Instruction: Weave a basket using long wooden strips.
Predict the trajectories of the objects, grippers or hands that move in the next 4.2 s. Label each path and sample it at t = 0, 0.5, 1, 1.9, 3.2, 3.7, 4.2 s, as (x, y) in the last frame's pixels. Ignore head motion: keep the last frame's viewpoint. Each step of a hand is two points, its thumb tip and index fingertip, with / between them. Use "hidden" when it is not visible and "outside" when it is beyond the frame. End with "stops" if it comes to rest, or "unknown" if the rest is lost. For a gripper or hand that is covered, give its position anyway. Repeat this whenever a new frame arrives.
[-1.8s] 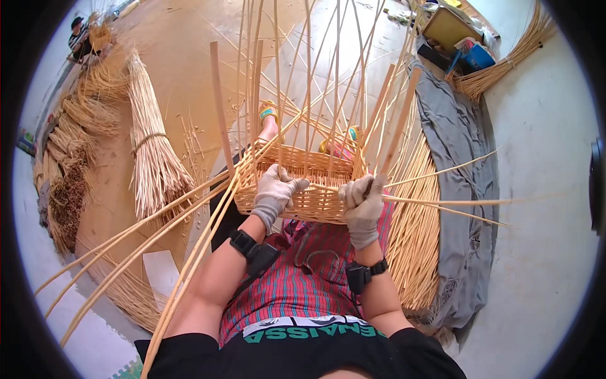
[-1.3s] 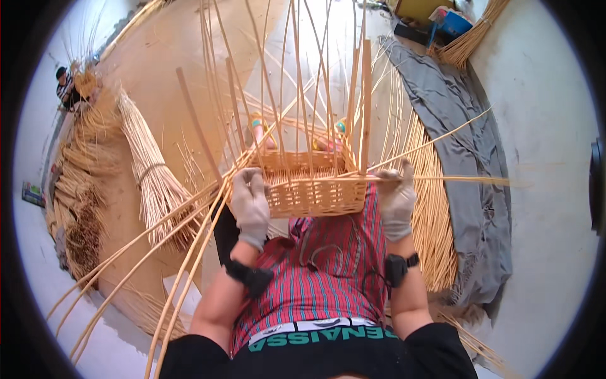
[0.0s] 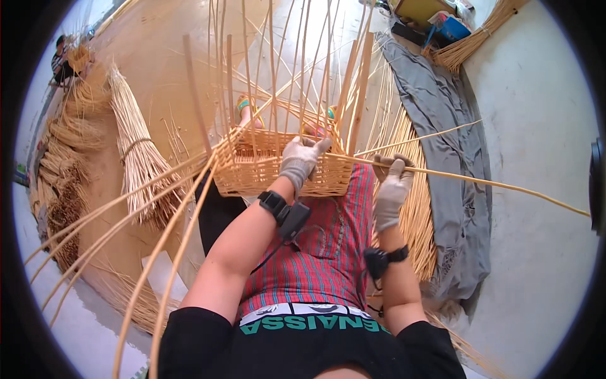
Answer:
long thin wicker strip: hidden hidden hidden (380, 148) (408, 164) (406, 125) (428, 155)
left hand: (324, 141)/(310, 143) (217, 187)/(208, 165) (225, 185)/(213, 170) (231, 187)/(220, 168) (270, 145)/(254, 139) (292, 151)/(283, 159) (307, 126)/(301, 125)
right hand: (398, 163)/(391, 160) (226, 115)/(245, 105) (213, 102)/(215, 121) (325, 146)/(316, 142) (347, 153)/(348, 151) (351, 141)/(358, 128) (390, 148)/(394, 144)

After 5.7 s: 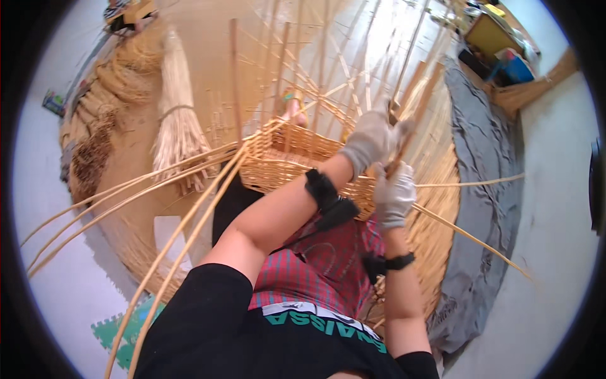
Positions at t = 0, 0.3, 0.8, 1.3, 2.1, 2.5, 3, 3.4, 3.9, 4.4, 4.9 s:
woven wicker basket: (308, 169) (313, 169) (321, 170) (315, 167) (322, 167) (322, 167) (322, 167) (311, 157) (316, 160) (319, 160) (313, 164)
long thin wicker strip: hidden hidden hidden (128, 230) (101, 206) (174, 280) (401, 102) (383, 184) (303, 84) (333, 69) (446, 175)
left hand: (412, 127)/(398, 121) (390, 166)/(392, 143) (258, 192)/(244, 166) (222, 168)/(218, 164) (225, 196)/(225, 168) (242, 206)/(252, 165) (216, 185)/(224, 177) (266, 163)/(256, 134) (269, 161)/(261, 142) (264, 154)/(254, 136) (288, 164)/(289, 153)
right hand: (377, 170)/(390, 169) (386, 163)/(395, 162) (414, 168)/(403, 168) (332, 195)/(336, 181) (161, 200)/(149, 178) (193, 274)/(200, 262) (347, 154)/(332, 159) (336, 169)/(336, 162) (287, 127)/(282, 116) (299, 102)/(323, 70) (358, 169)/(367, 161)

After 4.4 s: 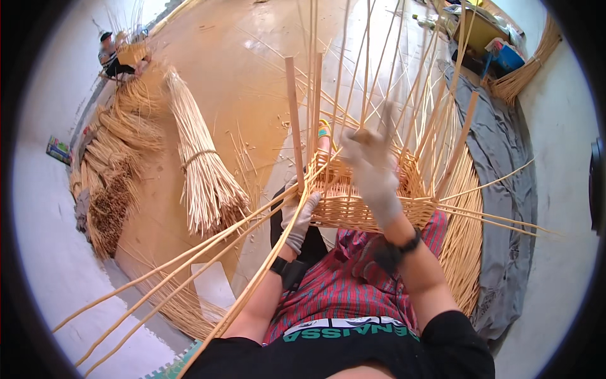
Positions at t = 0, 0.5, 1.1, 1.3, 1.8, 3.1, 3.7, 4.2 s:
long thin wicker strip: (388, 114) (479, 186) (477, 205) (477, 188) (434, 128) hidden hidden hidden
long thin wicker strip: hidden hidden hidden hidden hidden (258, 270) (374, 290) (435, 200)
left hand: (319, 195)/(305, 178) (347, 201)/(346, 191) (364, 193)/(357, 185) (375, 180)/(352, 160) (400, 192)/(392, 193) (286, 224)/(292, 219) (307, 209)/(315, 193) (315, 211)/(312, 195)
right hand: (359, 146)/(380, 115) (407, 196)/(414, 187) (432, 195)/(437, 186) (426, 199)/(427, 192) (438, 163)/(450, 146) (287, 278)/(263, 275) (354, 271)/(352, 264) (402, 196)/(405, 194)

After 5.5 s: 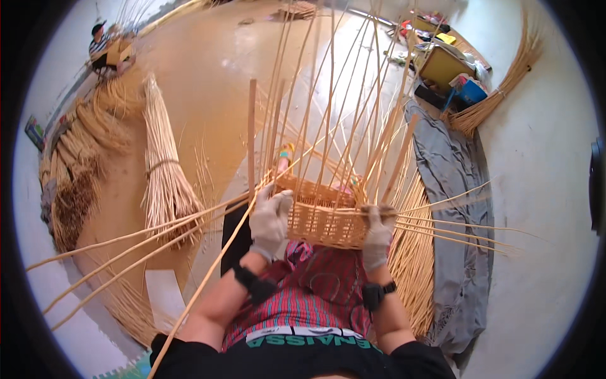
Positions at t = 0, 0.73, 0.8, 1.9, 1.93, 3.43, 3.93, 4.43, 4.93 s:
long thin wicker strip: (421, 219) (450, 203) (450, 200) (385, 113) (383, 112) hidden hidden hidden hidden
long thin wicker strip: hidden hidden hidden hidden hidden (146, 260) (223, 305) (378, 206) (354, 250)
left hand: (296, 192)/(288, 192) (337, 194)/(325, 196) (338, 187)/(322, 181) (357, 214)/(363, 199) (357, 215)/(364, 200) (232, 215)/(230, 216) (256, 198)/(236, 171) (249, 195)/(255, 186) (272, 207)/(259, 195)
right hand: (378, 208)/(378, 208) (387, 214)/(388, 209) (385, 213)/(386, 207) (383, 156)/(383, 140) (382, 161)/(384, 145) (286, 254)/(284, 247) (231, 308)/(242, 300) (345, 203)/(339, 198) (318, 214)/(318, 210)

